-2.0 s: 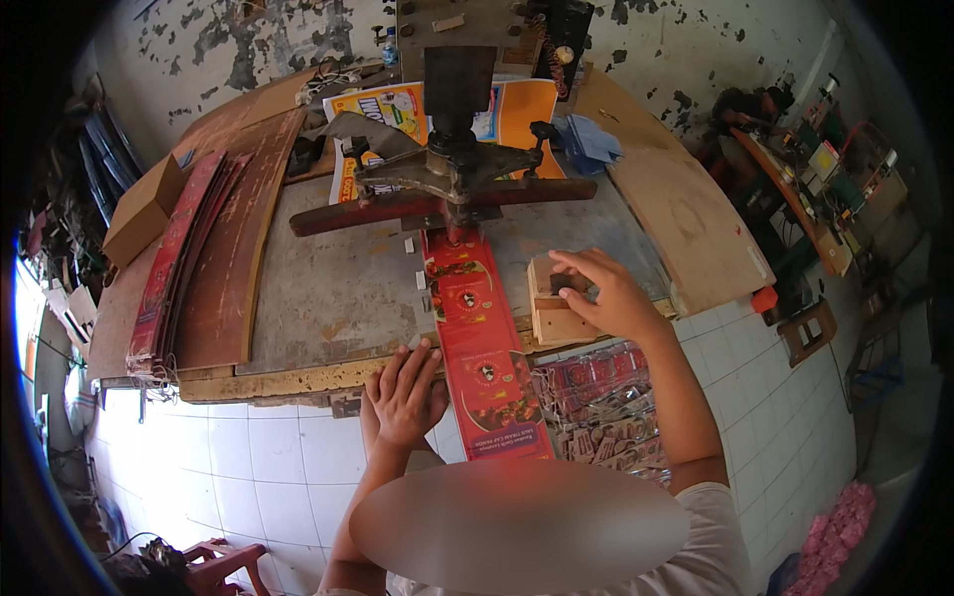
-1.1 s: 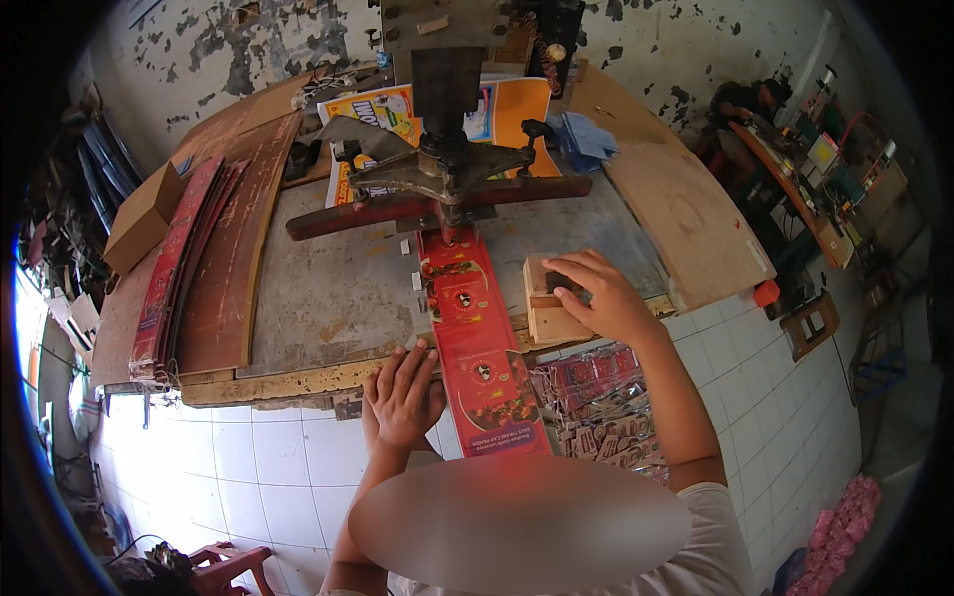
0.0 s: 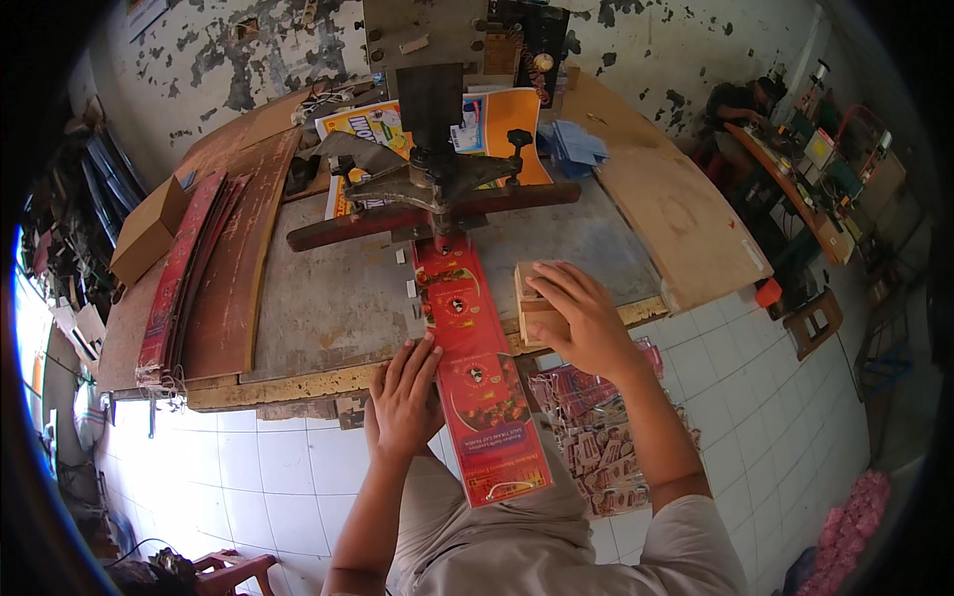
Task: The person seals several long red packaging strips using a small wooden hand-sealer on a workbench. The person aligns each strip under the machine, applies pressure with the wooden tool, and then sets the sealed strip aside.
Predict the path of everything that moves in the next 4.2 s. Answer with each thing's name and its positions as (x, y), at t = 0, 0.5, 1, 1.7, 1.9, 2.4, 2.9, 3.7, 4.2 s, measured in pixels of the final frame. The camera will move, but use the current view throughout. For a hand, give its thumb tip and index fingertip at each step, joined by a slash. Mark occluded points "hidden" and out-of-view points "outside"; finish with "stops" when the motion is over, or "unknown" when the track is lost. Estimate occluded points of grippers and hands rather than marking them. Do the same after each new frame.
wooden block sealing tool: (538, 302) (538, 302) (538, 302) (542, 302) (540, 305) (452, 299) (438, 261) stops
left hand: (442, 386)/(435, 348) (437, 387)/(437, 350) (437, 387)/(437, 350) (447, 386)/(438, 344) (453, 384)/(442, 342) (453, 380)/(441, 341) (454, 382)/(442, 342) (454, 385)/(445, 348) (393, 359)/(413, 317)
right hand: (530, 329)/(535, 280) (519, 329)/(526, 283) (518, 330)/(527, 283) (548, 352)/(543, 319) (555, 355)/(547, 321) (474, 344)/(461, 314) (453, 297)/(442, 269) (461, 294)/(452, 269) (458, 301)/(454, 269)

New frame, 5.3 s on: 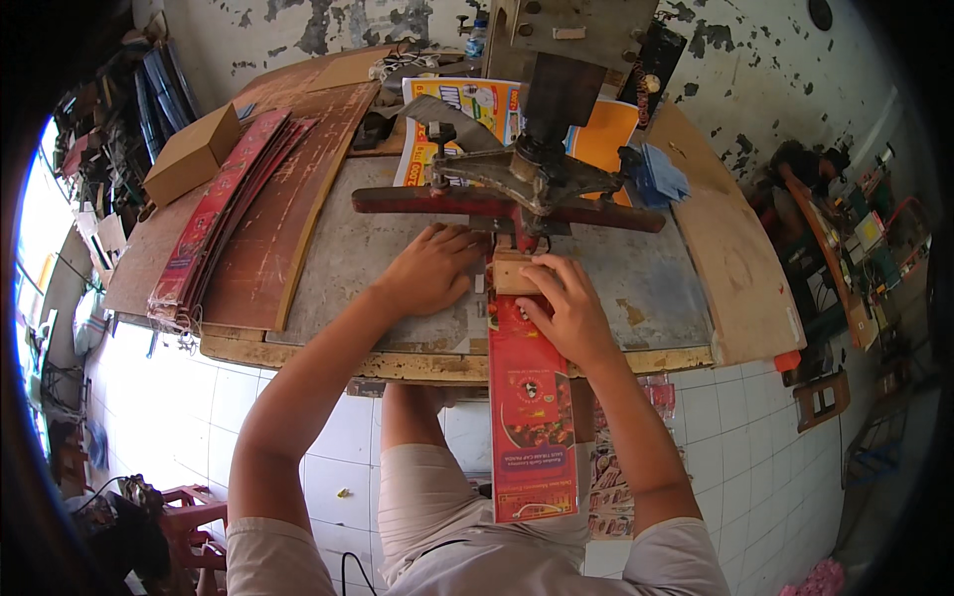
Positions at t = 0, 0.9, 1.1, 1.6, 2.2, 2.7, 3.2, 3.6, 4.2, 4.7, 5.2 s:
long red printed packaging strip: (528, 362) (528, 362) (528, 362) (528, 362) (528, 362) (528, 362) (528, 362) (528, 362) (528, 362) (528, 362) (523, 329)
wooden block sealing tool: (514, 265) (514, 266) (514, 265) (515, 265) (550, 337) (735, 316) stops
left hand: (461, 278)/(480, 249) (480, 237)/(463, 214) (479, 235)/(466, 208) (472, 238)/(459, 213) (437, 352)/(426, 316) (435, 381)/(426, 352) (435, 385)/(417, 357) (435, 386)/(417, 360) (436, 386)/(422, 361) (442, 390)/(432, 359) (496, 390)/(496, 355)
right hand: (524, 304)/(527, 273) (524, 304)/(527, 271) (523, 303)/(527, 272) (524, 302)/(526, 271) (559, 388)/(565, 359) (728, 328)/(740, 317) (642, 374)/(651, 342) (642, 376)/(650, 347) (641, 374)/(652, 349) (579, 438)/(585, 402) (560, 413)/(567, 377)

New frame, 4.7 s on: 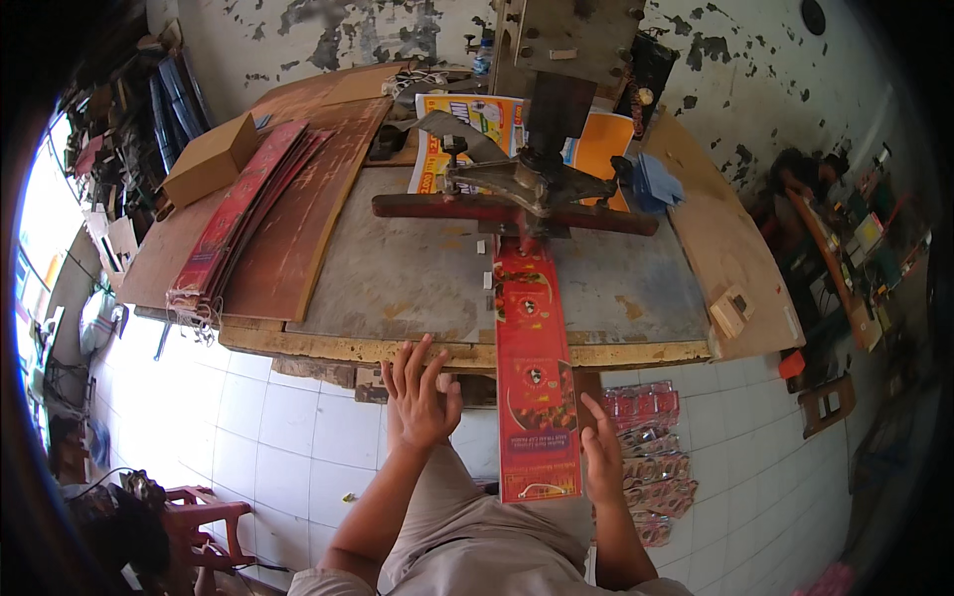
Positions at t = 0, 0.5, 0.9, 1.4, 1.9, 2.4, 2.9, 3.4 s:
long red printed packaging strip: (531, 349) (527, 321) (527, 290) (528, 285) stops
left hand: (451, 383)/(442, 353) (503, 380)/(503, 347) (498, 362)/(502, 319) (493, 355)/(501, 314) stops
right hand: (581, 428)/(587, 395) (563, 403)/(569, 370) (558, 373)/(566, 344) (557, 368)/(565, 343) (561, 362)/(568, 341) stops

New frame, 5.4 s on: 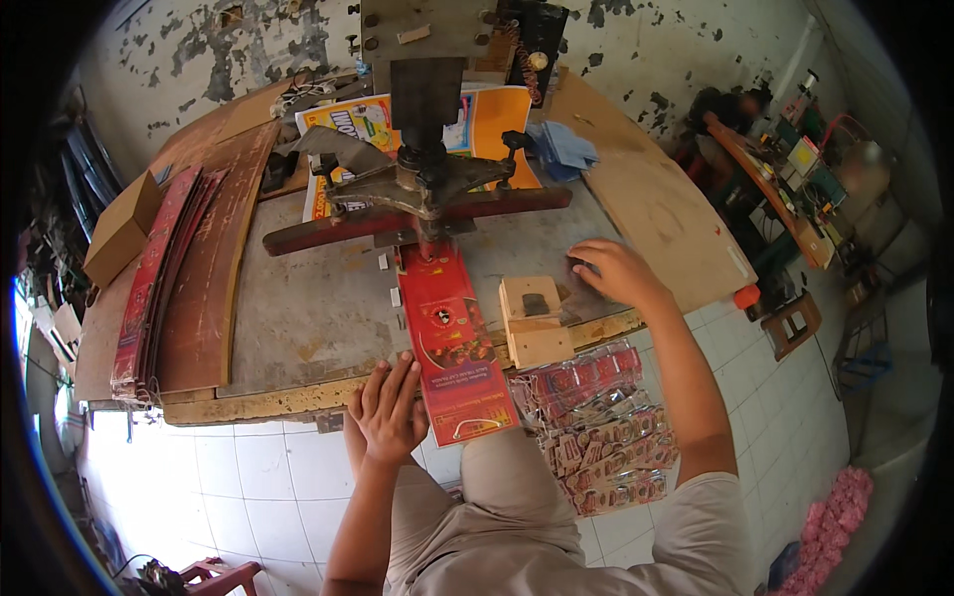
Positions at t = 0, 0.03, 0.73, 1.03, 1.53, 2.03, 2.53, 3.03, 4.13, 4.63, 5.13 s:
small clear plastic piece: (580, 274) (580, 274) (583, 269) (583, 257) (574, 257) (613, 255) (613, 260) (616, 262) (641, 230) (560, 268) (541, 266)
left hand: (413, 398)/(412, 363) (414, 398)/(412, 364) (413, 401)/(412, 364) (412, 401)/(412, 363) (411, 401)/(410, 363) (418, 398)/(414, 363) (413, 402)/(412, 364) (416, 400)/(413, 363) (414, 399)/(411, 364) (413, 401)/(409, 362) (500, 333)/(509, 294)
right hand: (579, 270)/(574, 254) (579, 270)/(574, 255) (578, 280)/(569, 255) (574, 279)/(571, 246) (574, 280)/(572, 249) (605, 286)/(596, 234) (612, 285)/(611, 244) (614, 283)/(620, 250) (635, 220)/(633, 218) (561, 254)/(555, 248) (553, 266)/(548, 257)

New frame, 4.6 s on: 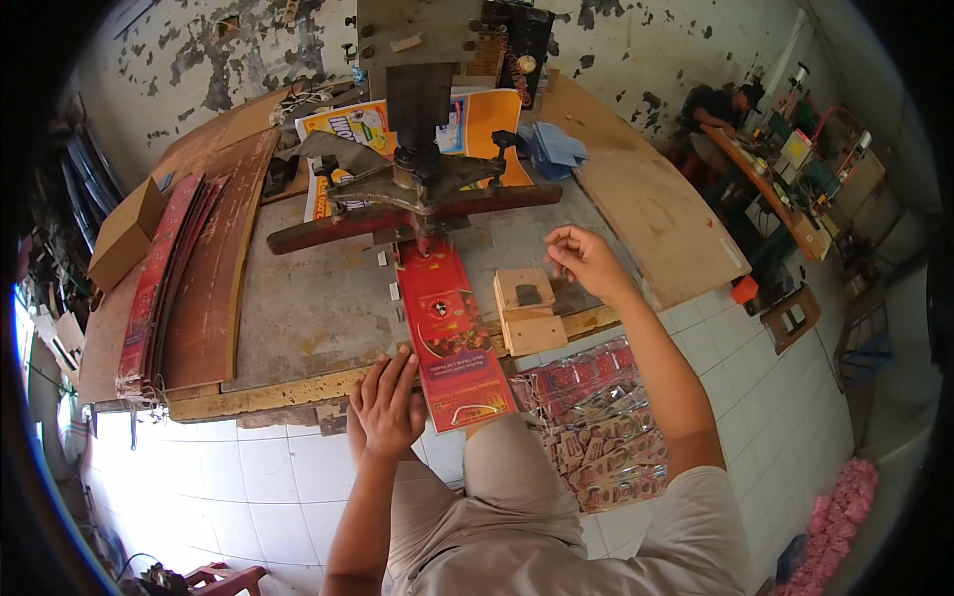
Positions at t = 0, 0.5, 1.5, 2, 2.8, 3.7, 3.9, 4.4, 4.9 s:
wooden block sealing tool: (529, 310) (529, 310) (529, 310) (529, 310) (530, 307) (426, 261) stops
small clear plastic piece: (553, 262) (535, 260) (523, 303) (524, 303) hidden hidden hidden hidden hidden
left hand: (413, 393)/(409, 355) (495, 324)/(503, 286) (498, 315)/(499, 301) (498, 314)/(499, 301) (427, 367)/(416, 335) stops
right hand: (554, 249)/(548, 243) (547, 261)/(542, 252) (551, 313)/(557, 306) (549, 312)/(557, 307) (544, 359)/(538, 329) (441, 294)/(435, 268) stops

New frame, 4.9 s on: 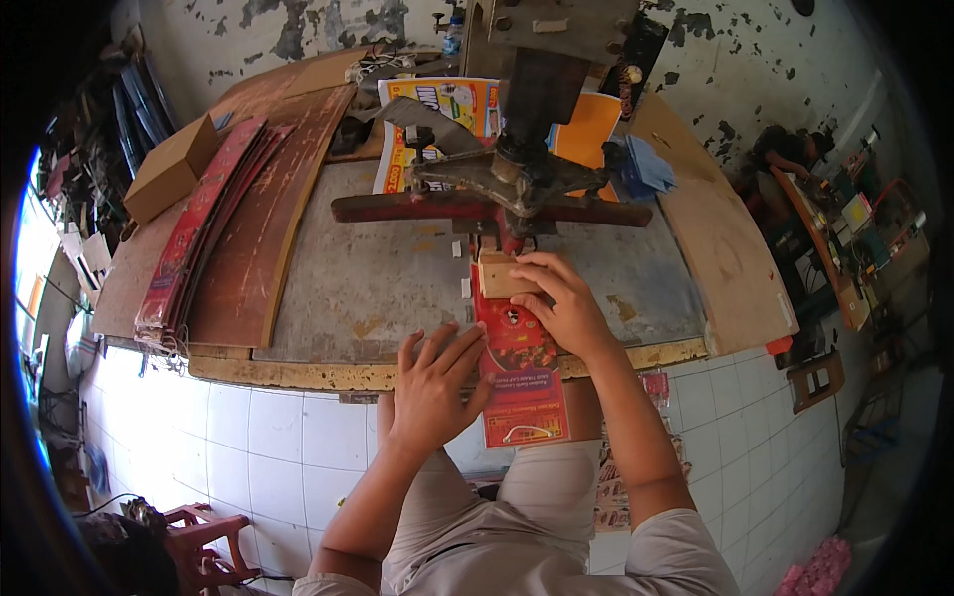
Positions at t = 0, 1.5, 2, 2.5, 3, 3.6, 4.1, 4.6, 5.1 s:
long red printed packaging strip: (510, 319) (510, 319) (510, 319) (510, 319) (510, 319) (493, 313) (487, 313) (504, 283) (500, 266)
wooden block sealing tool: (504, 267) (739, 294) stops
left hand: (484, 378)/(481, 341) (455, 403)/(444, 373) (456, 402)/(448, 373) (457, 402)/(451, 374) (462, 401)/(456, 372) (448, 392)/(450, 364) (450, 244)/(445, 221) (471, 186)/(465, 167) (470, 178)/(468, 159)
right hand: (515, 302)/(516, 273) (695, 318)/(707, 303) (648, 367)/(652, 337) (646, 368)/(652, 340) (647, 367)/(654, 340) (526, 449)/(534, 406) (523, 442)/(530, 400) (528, 446)/(527, 406) (531, 424)/(530, 383)

